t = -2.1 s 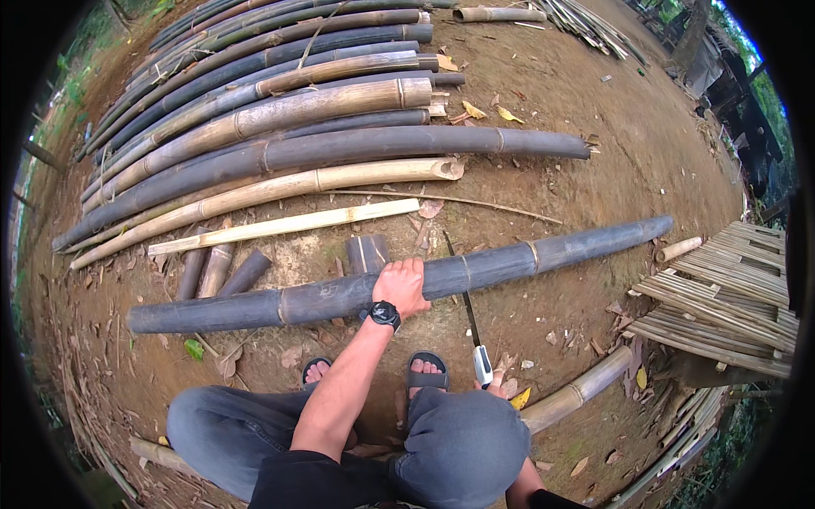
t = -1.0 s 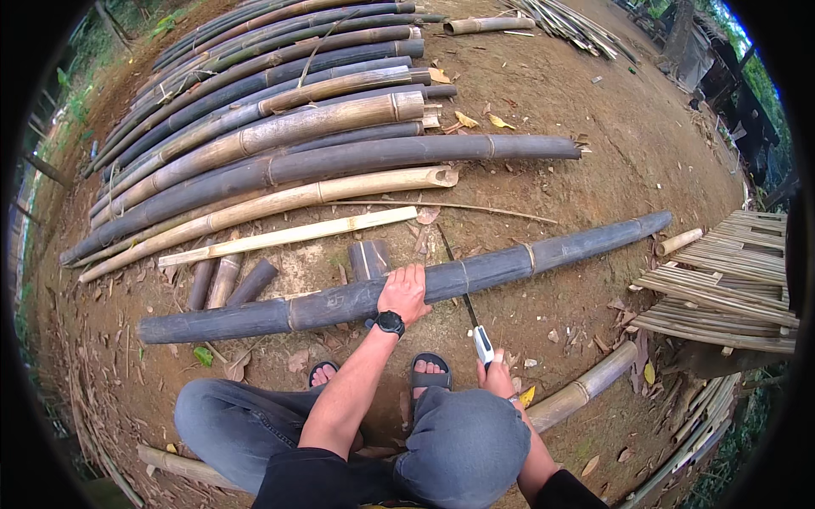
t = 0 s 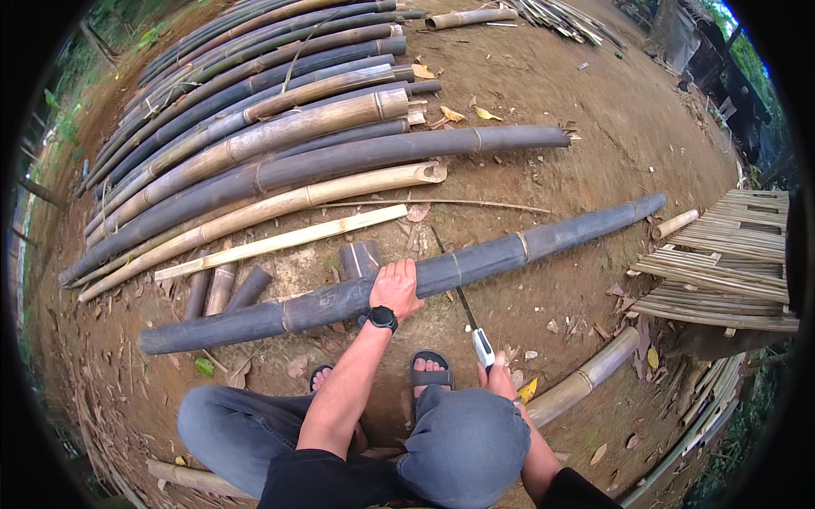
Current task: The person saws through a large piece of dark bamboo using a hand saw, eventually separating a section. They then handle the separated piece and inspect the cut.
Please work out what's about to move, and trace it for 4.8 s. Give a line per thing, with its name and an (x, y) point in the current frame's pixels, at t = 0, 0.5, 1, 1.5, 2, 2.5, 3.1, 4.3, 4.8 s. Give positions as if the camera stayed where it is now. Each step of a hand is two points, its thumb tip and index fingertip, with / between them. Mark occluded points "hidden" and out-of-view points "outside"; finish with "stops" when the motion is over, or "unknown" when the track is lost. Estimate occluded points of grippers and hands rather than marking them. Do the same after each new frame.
hand saw with white handle: (474, 326) (473, 345) (468, 317) (462, 354) (458, 326) (463, 359) (463, 353) (464, 353) (465, 322)
left hand: (420, 298)/(409, 263) (419, 301)/(408, 265) (419, 302)/(411, 265) (409, 304)/(401, 270) (410, 301)/(403, 268) (409, 295)/(397, 261) (410, 296)/(396, 258) (410, 298)/(392, 269) (414, 296)/(396, 265)
right hand: (478, 367)/(496, 360) (475, 377)/(491, 374) (470, 362)/(485, 361) (466, 381)/(480, 379) (463, 371)/(477, 367) (467, 388)/(481, 385) (467, 385)/(481, 382) (469, 378)/(485, 375) (473, 394)/(488, 391)

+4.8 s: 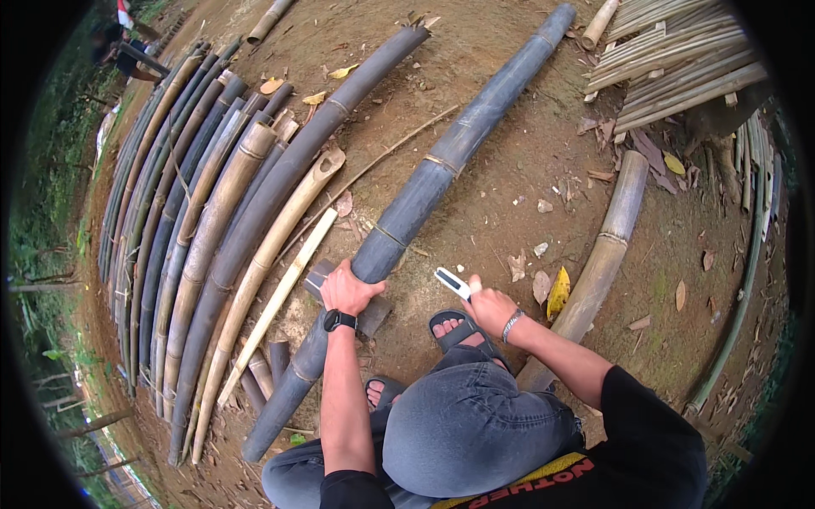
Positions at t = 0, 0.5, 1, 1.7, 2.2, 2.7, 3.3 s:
hand saw with white handle: (439, 272) (456, 305) (428, 278) (462, 307) (435, 276) (459, 286) (452, 280)
large dark bamboo pole: (381, 252) (369, 258) (378, 262) (373, 269) (376, 263) (373, 270) (376, 279)
left hand: (380, 284)/(349, 269) (373, 291)/(340, 269) (382, 294)/(350, 272) (381, 296)/(347, 274) (385, 295)/(350, 273) (380, 300)/(346, 277) (381, 308)/(348, 283)
right hand: (493, 333)/(508, 319) (474, 320)/(484, 307) (465, 312)/(474, 300) (481, 326)/(496, 312) (467, 312)/(482, 296) (478, 309)/(490, 293) (478, 308)/(491, 293)

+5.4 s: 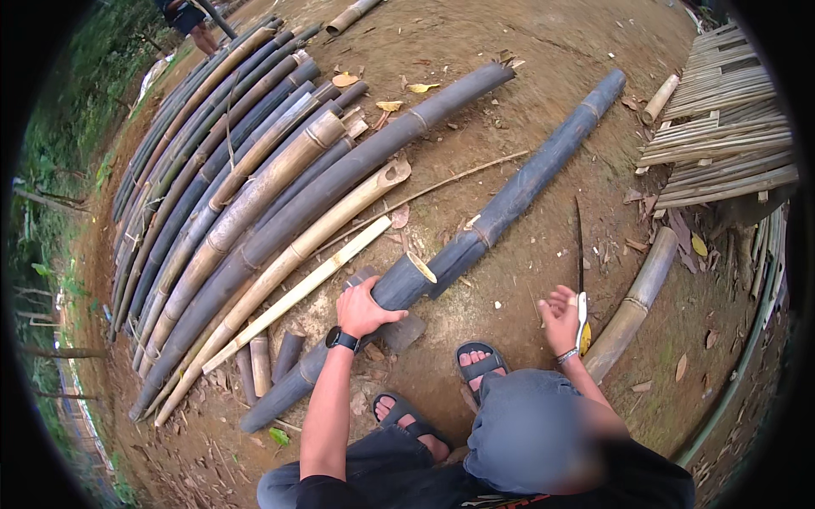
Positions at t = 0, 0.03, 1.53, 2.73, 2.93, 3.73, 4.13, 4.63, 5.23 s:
left hand: (404, 316)/(376, 282) (403, 316)/(375, 282) (387, 322)/(359, 274) (398, 313)/(376, 278) (396, 323)/(375, 290) (364, 374)/(334, 347) (347, 375)/(327, 339) (333, 369)/(320, 327) (331, 359)/(322, 320)
right hand: (542, 302)/(555, 291) (522, 302)/(534, 291) (489, 220)/(467, 216) (488, 218)/(497, 212) (474, 218)/(493, 215) (482, 225)/(504, 222) (486, 234)/(508, 224) (485, 227)/(510, 220) (480, 227)/(508, 223)

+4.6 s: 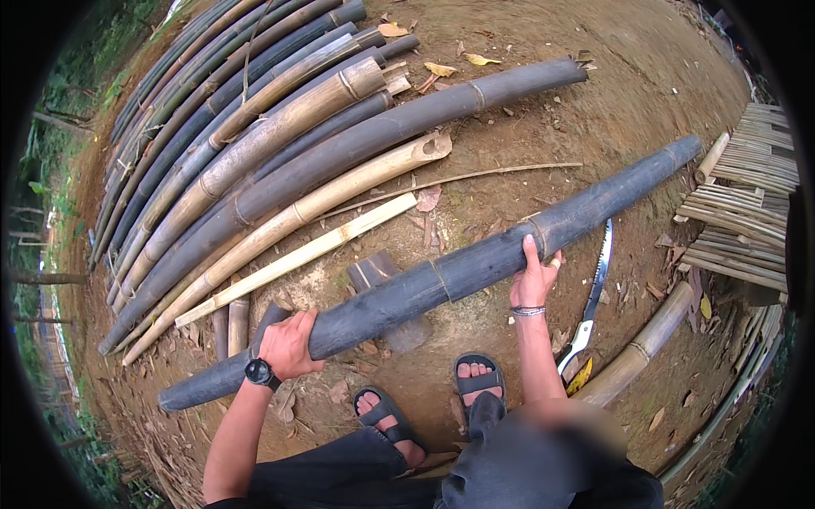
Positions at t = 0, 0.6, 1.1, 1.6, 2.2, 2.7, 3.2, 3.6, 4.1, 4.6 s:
left hand: (322, 361)/(315, 312) (321, 348)/(317, 301) (324, 354)/(308, 303) (320, 356)/(297, 315) (258, 381)/(241, 353) (273, 386)/(256, 361) (294, 391)/(259, 331) (366, 337)/(345, 293) (367, 334)/(347, 293) (370, 332)/(348, 291)
right hand: (528, 238)/(551, 234) (521, 236)/(546, 236) (522, 236)/(547, 236) (508, 221)/(526, 191) (506, 288)/(494, 239) (501, 270)/(486, 226) (497, 266)/(479, 223) (508, 268)/(533, 219) (554, 349)/(574, 349) (572, 353)/(577, 348)

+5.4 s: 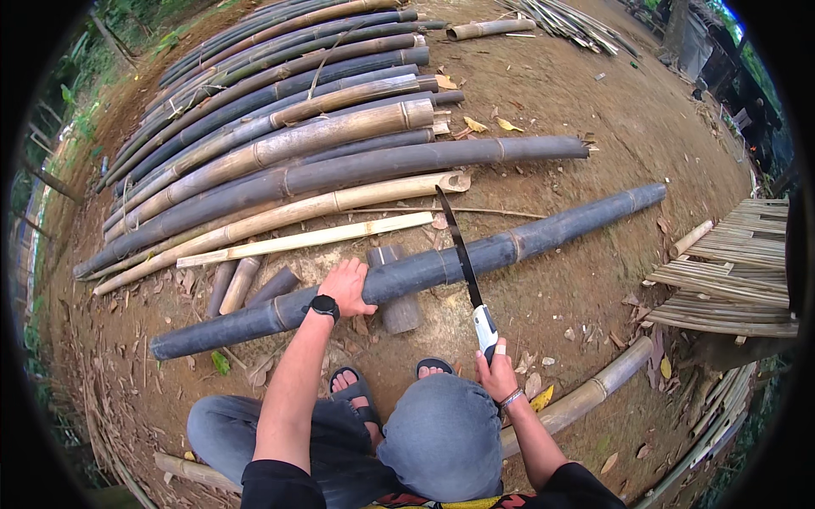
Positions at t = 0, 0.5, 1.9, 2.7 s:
hand saw with white handle: (479, 305) (467, 306) (458, 291) (458, 298)
left hand: (373, 306)/(362, 271) (375, 307)/(362, 274) (425, 305)/(408, 259) (419, 295)/(396, 264)
right hand: (477, 354)/(492, 343) (470, 353)/(487, 340) (461, 337)/(477, 325) (461, 338)/(476, 327)

